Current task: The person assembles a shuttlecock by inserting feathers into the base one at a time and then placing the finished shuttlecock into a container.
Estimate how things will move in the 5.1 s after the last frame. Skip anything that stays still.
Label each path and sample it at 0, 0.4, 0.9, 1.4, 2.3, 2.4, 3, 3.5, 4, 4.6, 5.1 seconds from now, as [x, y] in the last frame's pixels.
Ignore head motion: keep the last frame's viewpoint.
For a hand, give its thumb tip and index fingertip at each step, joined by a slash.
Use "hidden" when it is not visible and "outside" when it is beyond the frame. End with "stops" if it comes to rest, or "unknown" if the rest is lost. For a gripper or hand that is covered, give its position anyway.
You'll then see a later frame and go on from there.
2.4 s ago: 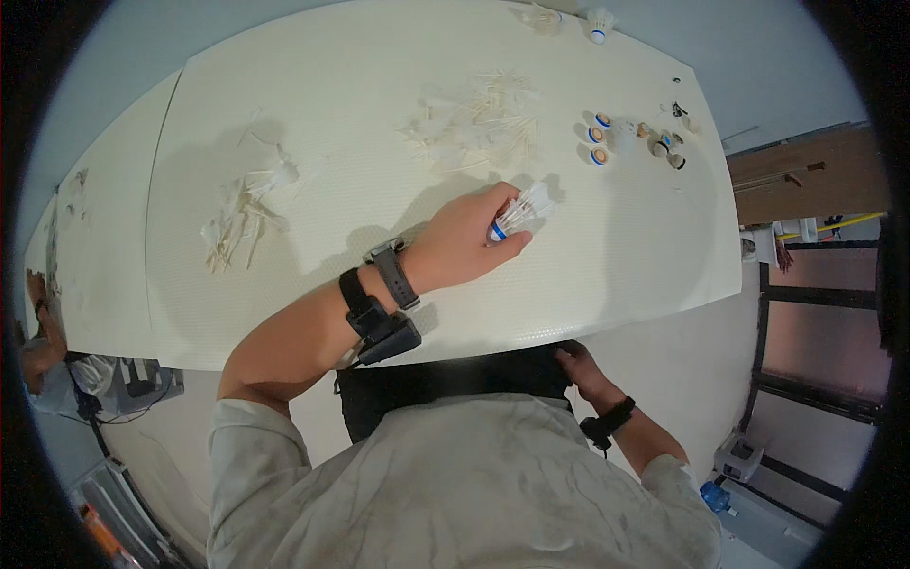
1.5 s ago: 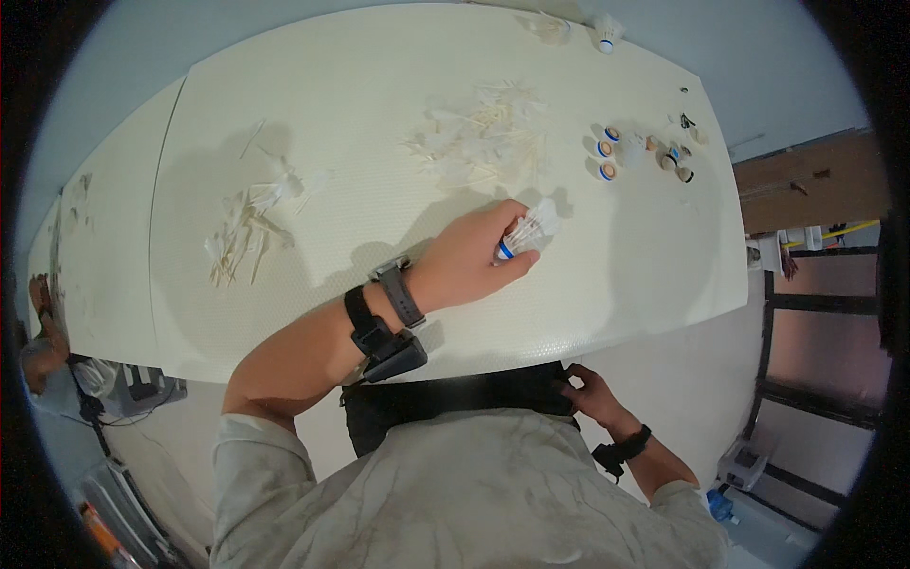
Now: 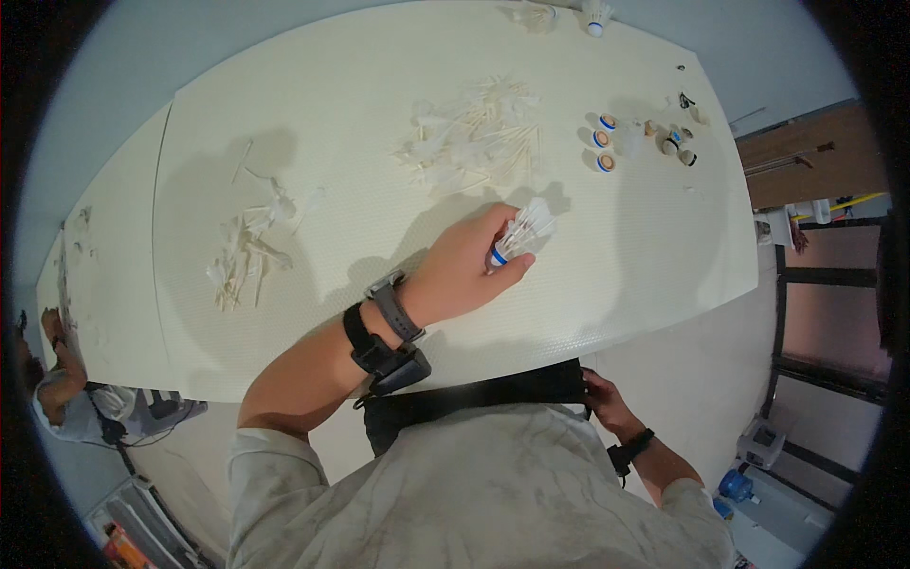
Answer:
right hand: [576, 395]/[572, 368] [580, 407]/[572, 393] [589, 436]/[586, 438] [591, 417]/[586, 420] [586, 411]/[584, 410] [583, 428]/[580, 415] [575, 381]/[579, 350] [563, 393]/[582, 347] [562, 397]/[566, 363] [568, 408]/[564, 380] [572, 405]/[570, 388]

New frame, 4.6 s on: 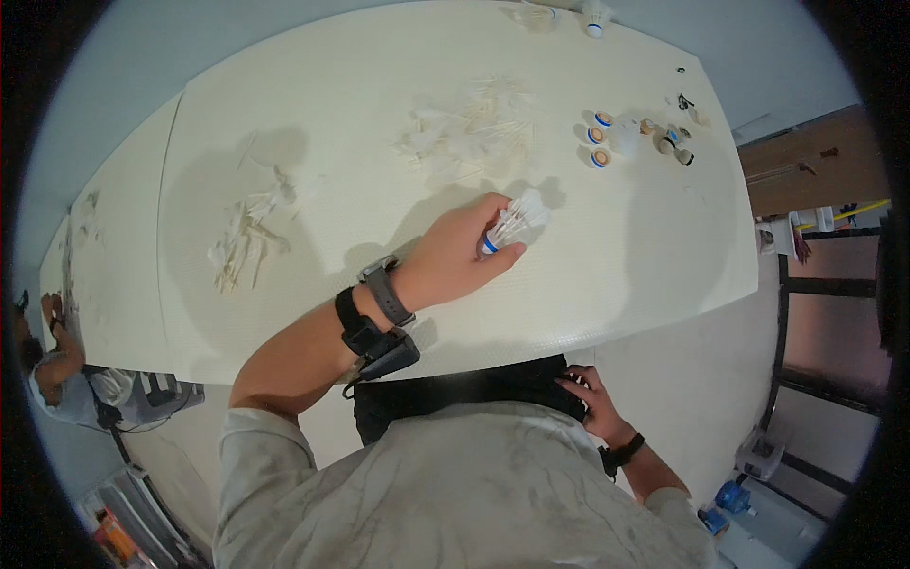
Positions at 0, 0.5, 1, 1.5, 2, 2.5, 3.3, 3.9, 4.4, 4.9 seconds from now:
right hand: [562, 409]/[559, 380] [567, 406]/[566, 389] [565, 406]/[570, 384] [564, 414]/[567, 396] [562, 430]/[556, 410] [572, 416]/[569, 396] [582, 422]/[569, 404] [583, 419]/[583, 404] [580, 428]/[573, 410] [578, 429]/[579, 404]

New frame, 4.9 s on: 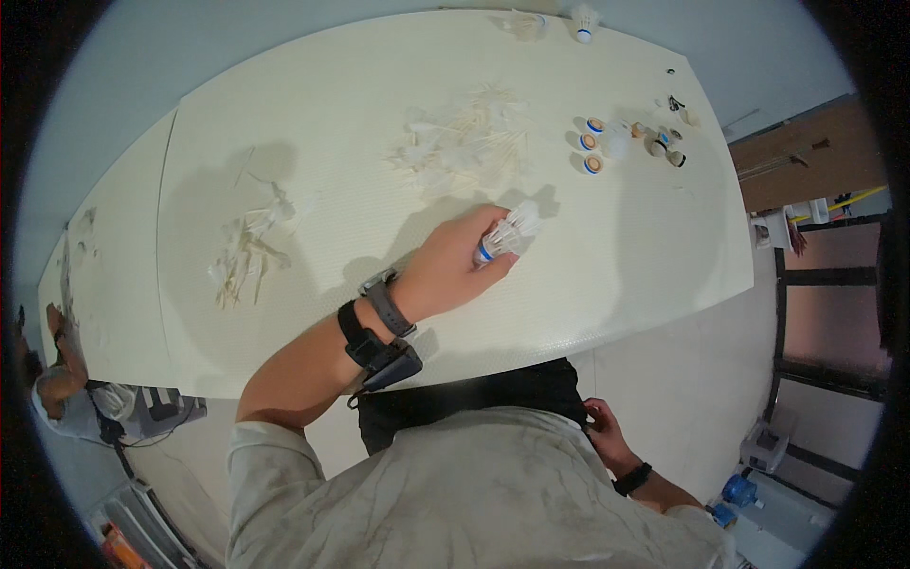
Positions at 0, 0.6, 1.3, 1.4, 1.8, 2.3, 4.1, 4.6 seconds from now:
left hand: [509, 256]/[505, 222] [509, 256]/[505, 223] [507, 256]/[503, 223] [507, 256]/[503, 223] [506, 258]/[504, 224] [507, 257]/[504, 222] [589, 414]/[597, 399] [575, 414]/[592, 391]
right hand: [579, 431]/[580, 407] [585, 425]/[578, 411] [580, 397]/[575, 398] [580, 395]/[575, 396] [580, 398]/[576, 397] [579, 401]/[578, 391] [585, 396]/[576, 382] [595, 406]/[589, 392]

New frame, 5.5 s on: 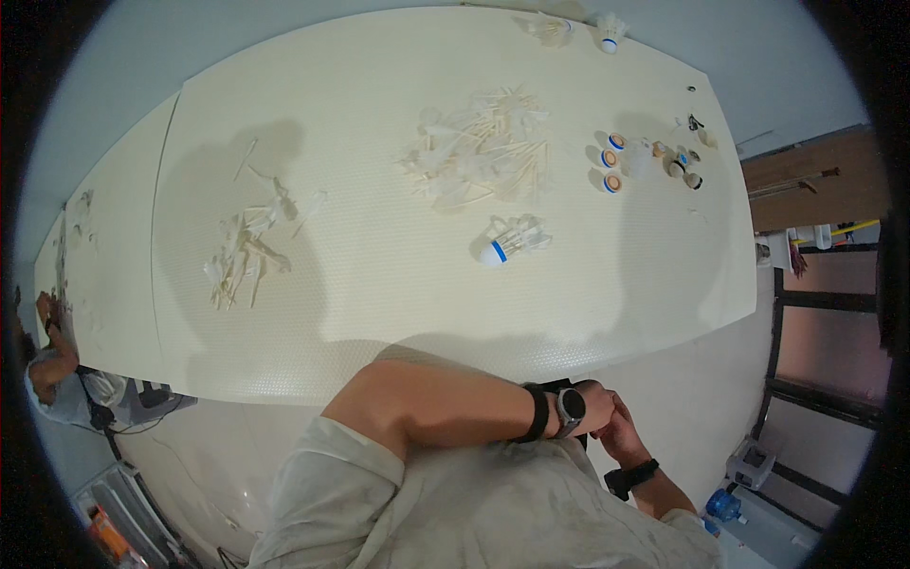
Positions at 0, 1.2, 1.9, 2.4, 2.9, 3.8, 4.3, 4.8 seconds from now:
left hand: [585, 423]/[583, 416] [587, 421]/[586, 414] [606, 490]/[609, 470] unknown
right hand: [602, 408]/[594, 401] [586, 425]/[586, 405] [583, 410]/[580, 386] [580, 406]/[573, 386] [587, 404]/[581, 384] [629, 433]/[644, 394] unknown

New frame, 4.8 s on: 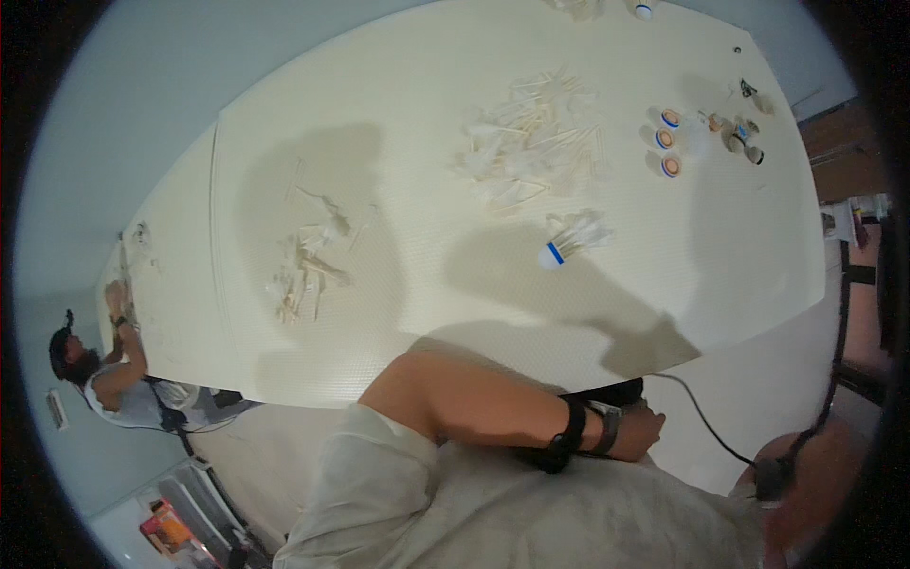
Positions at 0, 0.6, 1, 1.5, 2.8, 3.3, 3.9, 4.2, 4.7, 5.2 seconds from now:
white feather shuttlecock with blue band: [572, 242] [572, 242] [572, 242] [572, 242] [576, 239] [582, 227] [579, 222] stops
left hand: [640, 445]/[641, 431] [677, 400]/[685, 402] [675, 398]/[682, 406] [682, 369]/[676, 389] [568, 261]/[549, 232] [576, 250]/[560, 222] [568, 247]/[554, 220] stops
right hand: [763, 564]/[769, 562] [676, 419]/[682, 415] [676, 418]/[683, 416] [660, 422]/[677, 391] [642, 429]/[640, 421] [644, 445]/[647, 411] [636, 440]/[642, 411] [636, 438]/[648, 408] [638, 431]/[643, 404] [647, 398]/[648, 373]

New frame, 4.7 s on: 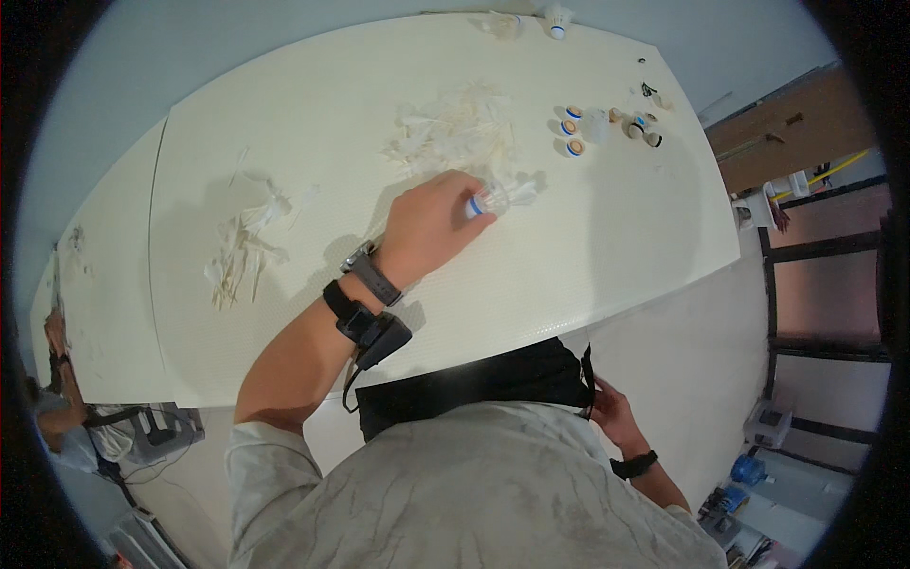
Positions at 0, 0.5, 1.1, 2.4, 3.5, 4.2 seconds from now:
white feather shuttlecock with blue band: [495, 199] [494, 197] [496, 195] [489, 198] [476, 195] [478, 195]
right hand: [582, 406]/[581, 380] [583, 374]/[580, 347] [591, 378]/[578, 369] [584, 405]/[583, 395] [580, 392]/[582, 379] [596, 388]/[592, 381]

